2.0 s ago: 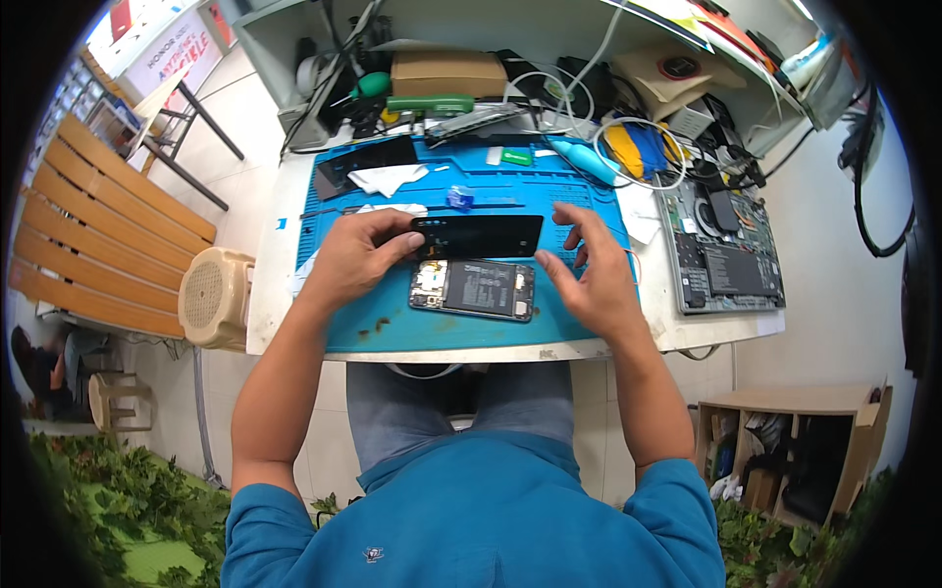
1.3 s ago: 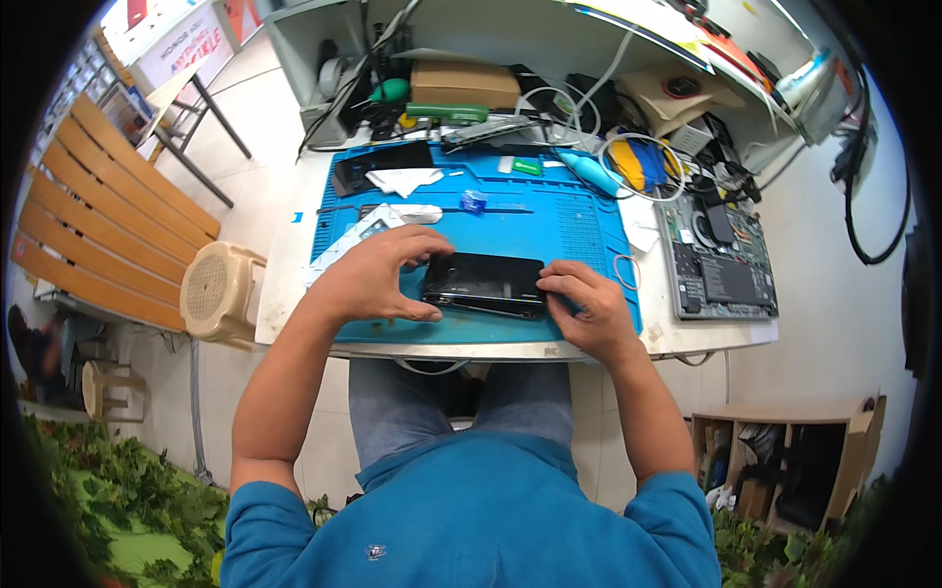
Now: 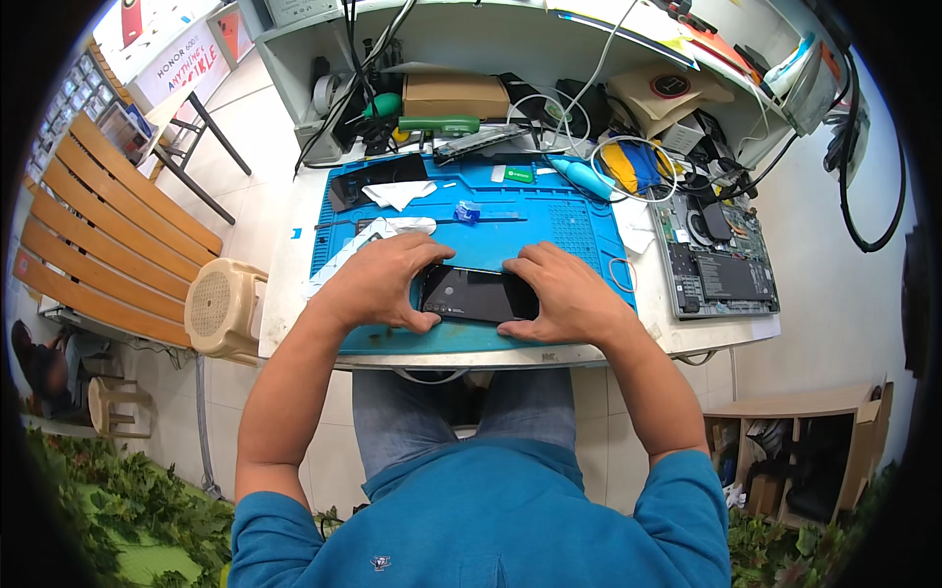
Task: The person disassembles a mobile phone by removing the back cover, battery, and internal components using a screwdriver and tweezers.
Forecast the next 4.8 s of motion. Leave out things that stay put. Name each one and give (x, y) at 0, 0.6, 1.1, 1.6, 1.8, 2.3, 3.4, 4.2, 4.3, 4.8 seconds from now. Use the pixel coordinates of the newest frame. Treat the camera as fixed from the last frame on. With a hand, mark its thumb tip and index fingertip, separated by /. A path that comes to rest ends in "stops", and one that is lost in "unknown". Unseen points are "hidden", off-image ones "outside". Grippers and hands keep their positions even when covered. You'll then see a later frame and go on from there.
black phone back cover: (478, 294) (490, 274) (493, 267) (490, 287) (484, 287) (474, 268) (475, 245) (506, 221) (505, 222) (504, 253)
opened phone body with battery: (478, 298) (489, 279) (485, 270) (482, 290) (476, 292) stops
left hand: (429, 319)/(448, 256) (445, 291)/(441, 223) (461, 315)/(459, 261) (441, 322)/(474, 264) (432, 321)/(463, 260) (430, 279)/(446, 237) (443, 222)/(456, 206) (470, 196)/(480, 170) (464, 199)/(472, 169) (446, 240)/(454, 207)
right hand: (508, 328)/(510, 269) (504, 272)/(497, 280) (484, 299)/(480, 292) (520, 319)/(514, 263) (519, 314)/(514, 267) (522, 298)/(518, 255) (537, 269)/(532, 262) (543, 264)/(543, 259) (546, 262)/(543, 254) (548, 262)/(541, 248)

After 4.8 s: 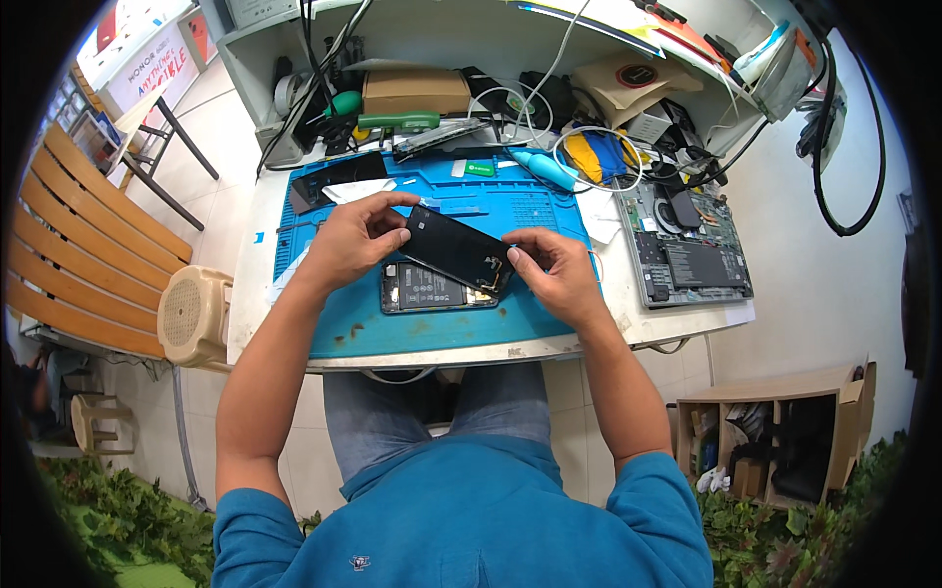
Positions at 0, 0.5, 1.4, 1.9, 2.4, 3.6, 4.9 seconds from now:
white patterned card package: (309, 263) (309, 263) (309, 263) (309, 263) (319, 269) (357, 187) (357, 187)
left hand: (407, 237)/(414, 204) (418, 250)/(426, 218) (299, 229)/(295, 210) (297, 224)/(294, 207) (322, 288)/(319, 230) (294, 87)/(290, 77) (320, 56)/(318, 27)
right hand: (511, 256)/(504, 241) (519, 259)/(519, 251) (417, 313)/(404, 259) (429, 315)/(415, 265) (432, 323)/(413, 264) (535, 312)/(548, 279) (539, 314)/(544, 296)

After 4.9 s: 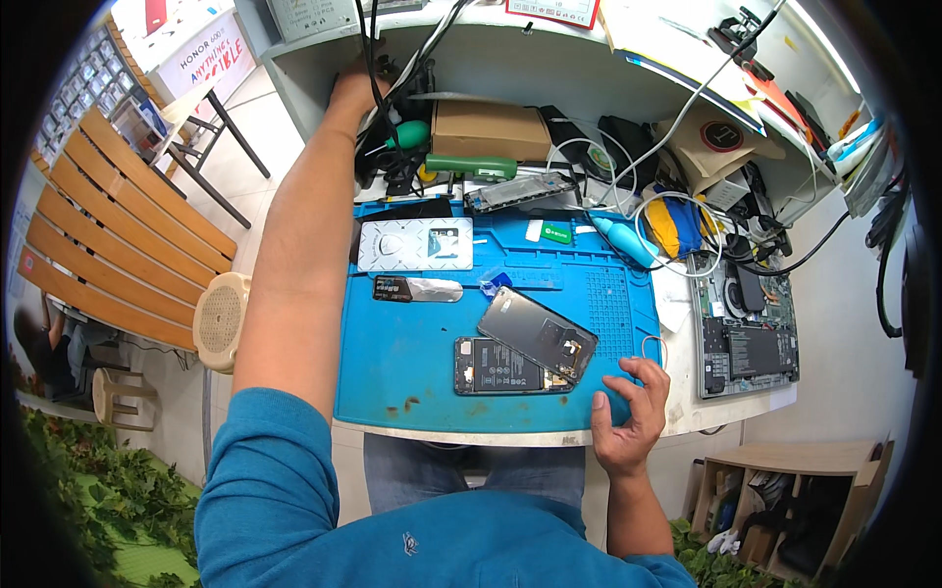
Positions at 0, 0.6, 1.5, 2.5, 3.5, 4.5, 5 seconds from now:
green and black screwdriver: hidden hidden hidden hidden (399, 284) (373, 338) (412, 339)
spare dark phone screen assembly: (518, 191) (518, 191) (519, 192) (525, 170) (514, 183) stops
left hand: (386, 73)/(383, 40) (392, 75)/(388, 44) (473, 218)/(462, 186) (497, 196)/(498, 181) (414, 310)/(412, 279) (403, 359)/(369, 295) (447, 363)/(386, 287)
right hand: (598, 399)/(608, 384) (598, 400)/(608, 385) (596, 392)/(606, 382) (590, 394)/(601, 382) (589, 433)/(602, 410) (527, 438)/(504, 418) (510, 415)/(505, 394)

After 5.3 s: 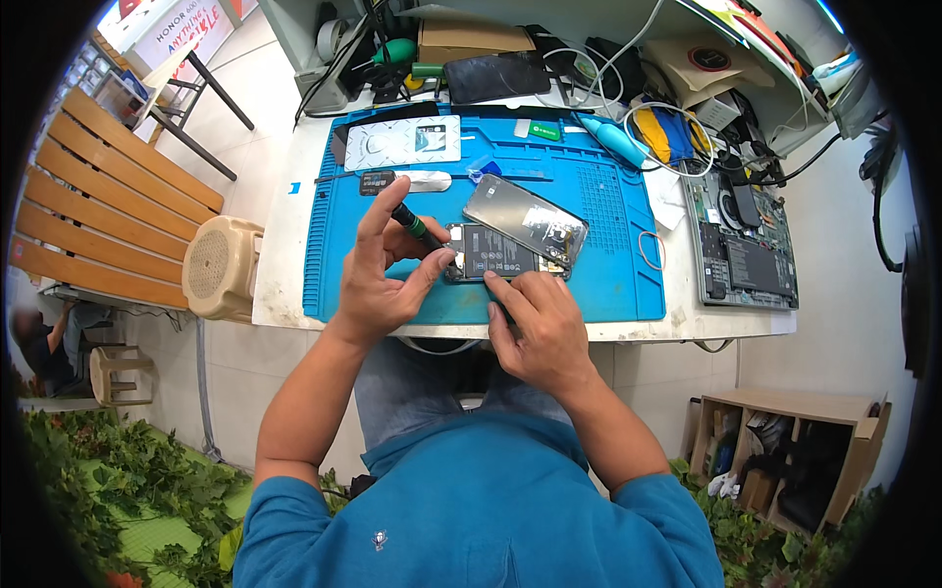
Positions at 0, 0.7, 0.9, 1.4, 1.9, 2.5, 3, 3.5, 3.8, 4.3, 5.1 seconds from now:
green and black screwdriver: (415, 226) (417, 230) (443, 250) (449, 244) (438, 237) (438, 241) (442, 239) (423, 233) (406, 226) (347, 241) (348, 247)
left hand: (448, 259)/(397, 177) (443, 257)/(404, 181) (452, 268)/(448, 202) (457, 266)/(476, 224) (460, 259)/(498, 205) (465, 264)/(499, 192) (461, 263)/(490, 185) (450, 257)/(442, 170) (442, 242)/(408, 155) (379, 245)/(329, 175) (385, 248)/(332, 176)

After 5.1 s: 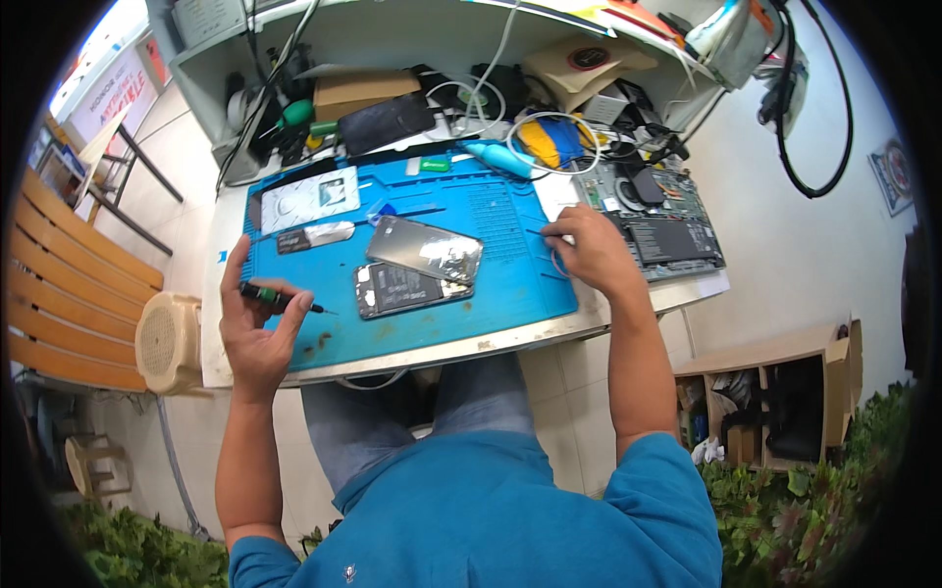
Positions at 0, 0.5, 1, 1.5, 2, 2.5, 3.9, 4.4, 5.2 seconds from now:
green and black screwdriver: (278, 298) (321, 279) (322, 283) (353, 290) (345, 279) (350, 278) (314, 274) (323, 278) (342, 279)
left hand: (310, 294)/(256, 236) (357, 292)/(311, 221) (358, 292)/(317, 227) (372, 300)/(379, 251) (363, 295)/(387, 238) (358, 298)/(378, 233) (352, 287)/(310, 215) (360, 293)/(326, 225) (353, 295)/(360, 226)
right hand: (555, 242)/(552, 239) (412, 349)/(401, 323) (405, 342)/(395, 312) (406, 341)/(394, 312) (407, 341)/(399, 319) (409, 328)/(403, 311) (385, 319)/(384, 301) stops

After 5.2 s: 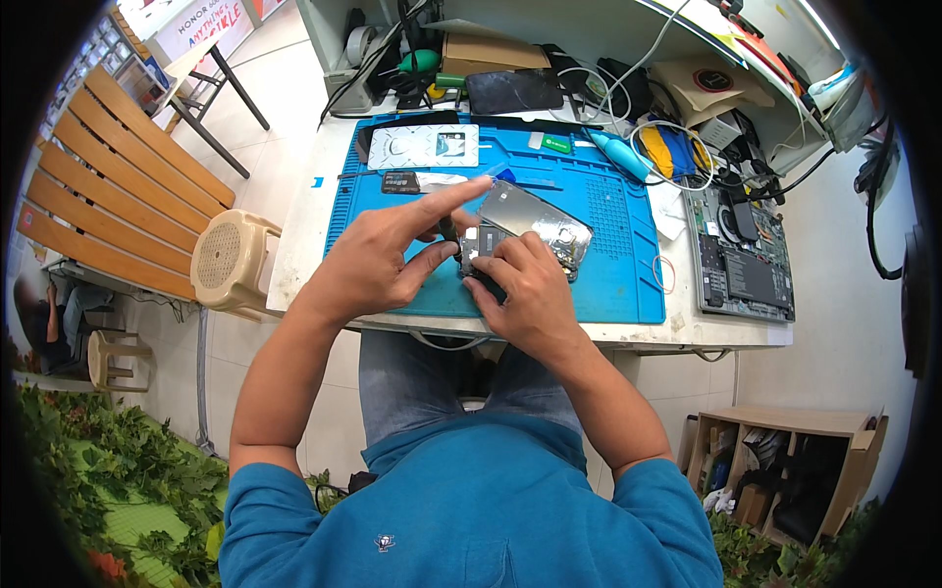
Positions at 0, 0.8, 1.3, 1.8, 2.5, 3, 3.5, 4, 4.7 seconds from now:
green and black screwdriver: (447, 232) (421, 223) (379, 219) (378, 225) (420, 223) (452, 225) (449, 217) (446, 212) (448, 219)
left hand: (453, 251)/(480, 183) (446, 245)/(425, 162) (413, 233)/(376, 159) (413, 239)/(371, 163) (450, 243)/(431, 172) (464, 246)/(482, 185) (469, 240)/(503, 187) (464, 233)/(496, 170) (464, 241)/(490, 165)
right hand: (475, 286)/(480, 268) (468, 279)/(472, 267) (452, 275)/(458, 270) (543, 247)/(556, 246) (659, 249)/(655, 242) (623, 256)/(617, 243) (499, 310)/(489, 285) (494, 312)/(489, 286) (491, 275)/(488, 261)

